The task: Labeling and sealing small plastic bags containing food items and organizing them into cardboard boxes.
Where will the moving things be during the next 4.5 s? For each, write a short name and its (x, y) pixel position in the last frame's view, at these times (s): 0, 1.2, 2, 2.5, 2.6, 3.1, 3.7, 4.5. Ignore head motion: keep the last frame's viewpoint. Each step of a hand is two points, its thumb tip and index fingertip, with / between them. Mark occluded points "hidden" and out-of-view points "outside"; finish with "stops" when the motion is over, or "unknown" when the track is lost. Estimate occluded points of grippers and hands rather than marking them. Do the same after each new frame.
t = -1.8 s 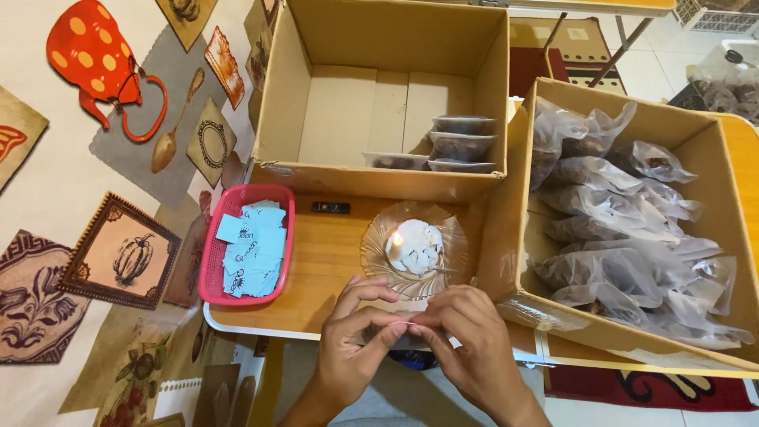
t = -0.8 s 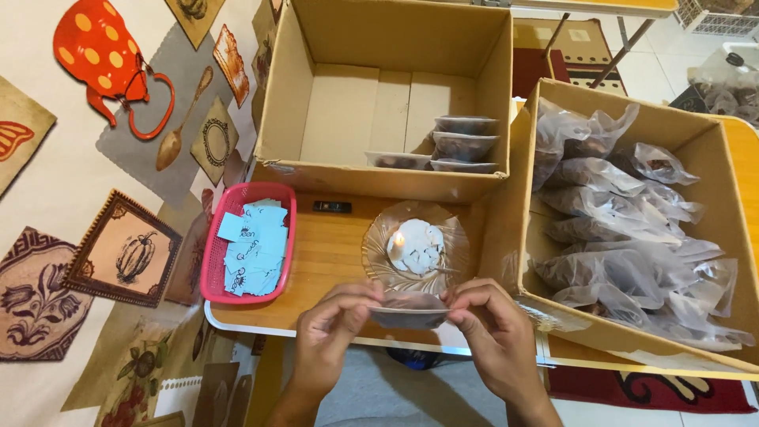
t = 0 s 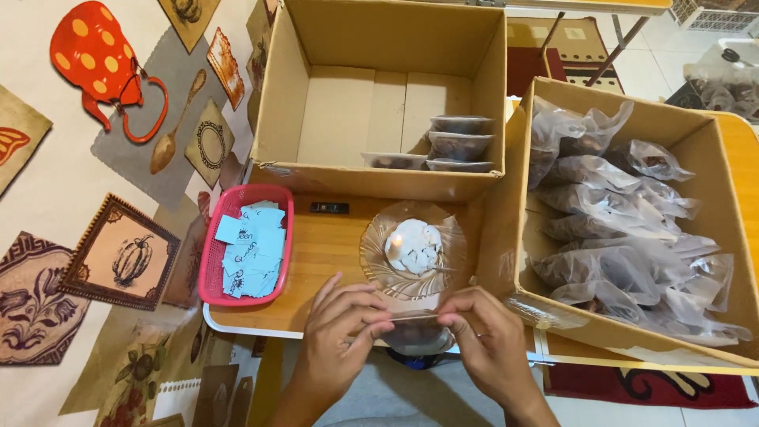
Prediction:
clear plastic snack bag with blue label: (415, 332) (411, 333) (404, 312) (409, 292) (411, 288) (417, 283) (411, 281) (402, 284)
left hand: (391, 326)/(388, 323) (418, 320)/(415, 321) (380, 286)/(383, 289) (374, 258)/(378, 265) (375, 255)/(377, 266) (382, 245)/(386, 252) (373, 245)/(377, 253) (363, 253)/(365, 262)
right hand: (441, 314)/(441, 319) (422, 317)/(422, 319) (433, 275)/(426, 280) (431, 244)/(429, 251) (431, 239)/(429, 249) (440, 234)/(435, 238) (431, 232)/(425, 237) (420, 233)/(417, 244)

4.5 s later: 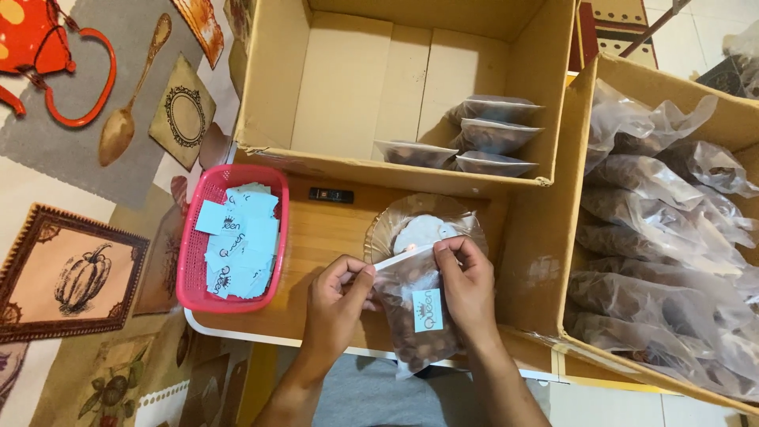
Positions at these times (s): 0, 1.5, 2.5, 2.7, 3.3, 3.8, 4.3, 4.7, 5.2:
clear plastic snack bag with blue label: (417, 308) (438, 311) (417, 316) (412, 318) (423, 352) (433, 384) (442, 392) (447, 397) (446, 407)
left hand: (373, 270)/(375, 280) (397, 279)/(399, 289) (369, 288)/(373, 301) (364, 294)/(366, 307) (398, 324)/(402, 321) (422, 364)/(421, 362) (433, 385)/(418, 386) (443, 389)/(427, 387) (437, 391)/(436, 389)
right hand: (441, 245)/(436, 257) (459, 245)/(454, 256) (432, 248)/(427, 263) (425, 251)/(420, 263) (450, 312)/(441, 308) (465, 365)/(457, 354) (464, 392)/(458, 358) (467, 394)/(462, 387) (459, 406)/(452, 395)

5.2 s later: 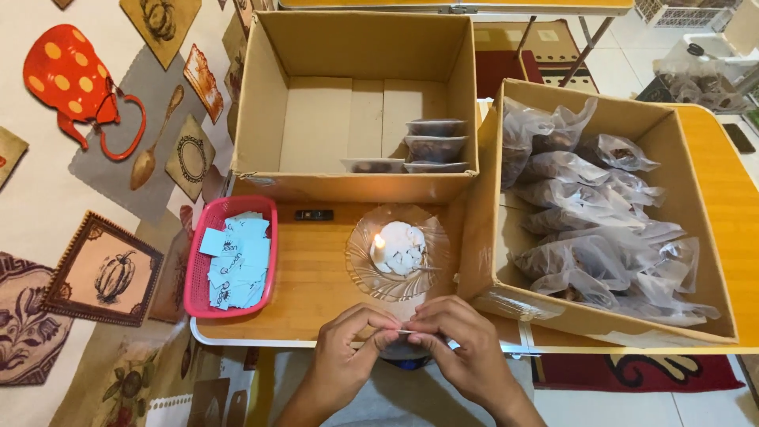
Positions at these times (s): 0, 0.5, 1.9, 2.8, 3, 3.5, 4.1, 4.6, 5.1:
clear plastic snack bag with blue label: (403, 340) (403, 337) (394, 324) (399, 326) (396, 331) (388, 331) (384, 327) (394, 330) (406, 324)
left hand: (396, 330)/(397, 332) (397, 326)/(399, 319) (365, 306)/(371, 310) (403, 324)/(388, 284) (395, 319)/(379, 280) (374, 313)/(355, 278) (358, 307)/(329, 278) (344, 299)/(348, 294) (408, 315)/(404, 317)
right hand: (411, 334)/(406, 329) (412, 329)/(410, 324) (430, 323)/(436, 320) (404, 322)/(403, 319) (401, 322)/(403, 320) (404, 329)/(413, 327) (425, 327)/(429, 325) (440, 316)/(436, 318) (419, 316)/(419, 314)

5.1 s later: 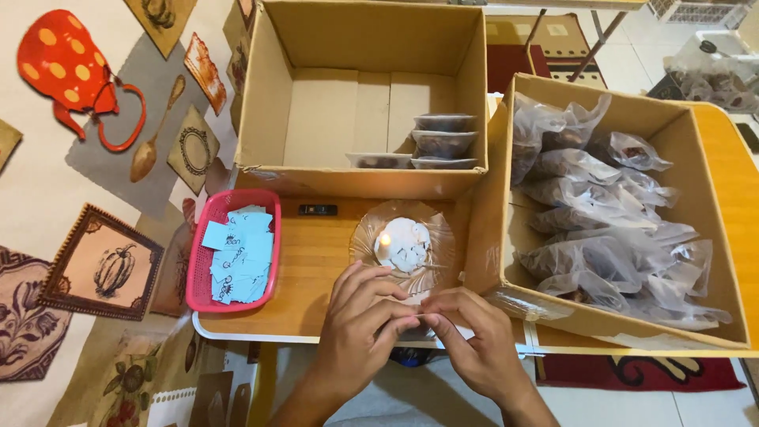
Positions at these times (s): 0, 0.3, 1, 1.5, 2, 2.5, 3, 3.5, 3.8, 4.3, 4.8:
clear plastic snack bag with blue label: (413, 324) (407, 324) (397, 314) (394, 301) (367, 280) (365, 278) (392, 286) (392, 284) (383, 282) (369, 284) (360, 289)
left hand: (415, 315)/(411, 317) (399, 316)/(390, 316) (355, 288)/(357, 297) (336, 262)/(343, 286) (354, 243)/(357, 249) (352, 226)/(358, 233) (366, 235)/(371, 243) (365, 237)/(369, 243) (355, 237)/(360, 243) (336, 243)/(342, 249) (322, 247)/(331, 254)
right hand: (427, 316)/(426, 314) (427, 310)/(424, 311) (419, 279)/(414, 283) (413, 259)/(408, 259) (399, 244)/(398, 259) (408, 244)/(404, 255) (431, 252)/(427, 258) (425, 243)/(423, 250) (414, 237)/(412, 247) (405, 239)/(400, 249) (395, 245)/(391, 253)

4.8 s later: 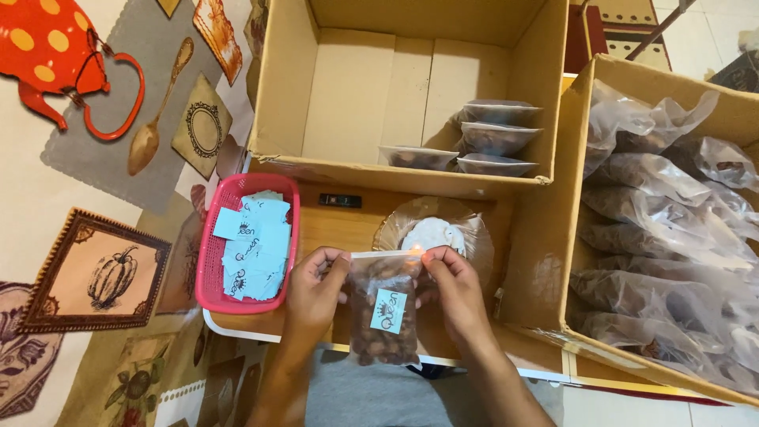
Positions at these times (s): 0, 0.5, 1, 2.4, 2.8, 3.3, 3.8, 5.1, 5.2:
clear plastic snack bag with blue label: (384, 307) (388, 309) (409, 308) (441, 312) (442, 312) (437, 311) (415, 307) (401, 341) (405, 348)
left hand: (344, 257)/(354, 264) (345, 262)/(353, 267) (371, 255)/(379, 261) (422, 265)/(422, 274) (431, 279)/(426, 282) (425, 277)/(419, 279) (399, 277)/(395, 275) (379, 326)/(379, 308) (381, 332)/(384, 313)
right hand: (427, 259)/(421, 266) (428, 258)/(422, 266) (450, 260)/(444, 267) (476, 260)/(469, 270) (481, 263)/(475, 271) (478, 263)/(471, 273) (453, 259)/(449, 270) (447, 295)/(438, 307) (455, 304)/(446, 314)

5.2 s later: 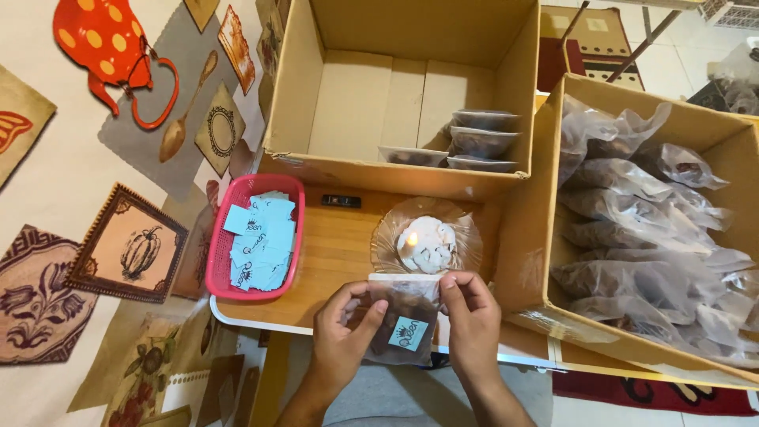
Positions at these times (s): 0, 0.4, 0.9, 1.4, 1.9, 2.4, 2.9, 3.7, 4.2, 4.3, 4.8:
clear plastic snack bag with blue label: (403, 319) (416, 336) (419, 336) (426, 351) (429, 348) (426, 351) (429, 348) (431, 351) (456, 355) (463, 354) (478, 348)
left hand: (382, 303)/(385, 288) (391, 310)/(393, 306) (396, 323)/(394, 324) (420, 343)/(413, 339) (415, 340)/(424, 328) (433, 343)/(434, 339) (423, 337)/(432, 303) (431, 339)/(435, 339) (454, 351)/(455, 348) (461, 350)/(462, 349) (473, 347)/(470, 339)
right hand: (448, 279)/(440, 290) (454, 306)/(452, 301) (459, 325)/(455, 324) (440, 347)/(440, 337) (450, 346)/(450, 338) (443, 345)/(442, 335) (443, 340)/(440, 331) (443, 351)/(442, 337) (472, 359)/(475, 351) (481, 360)/(487, 356) (496, 350)/(497, 349)

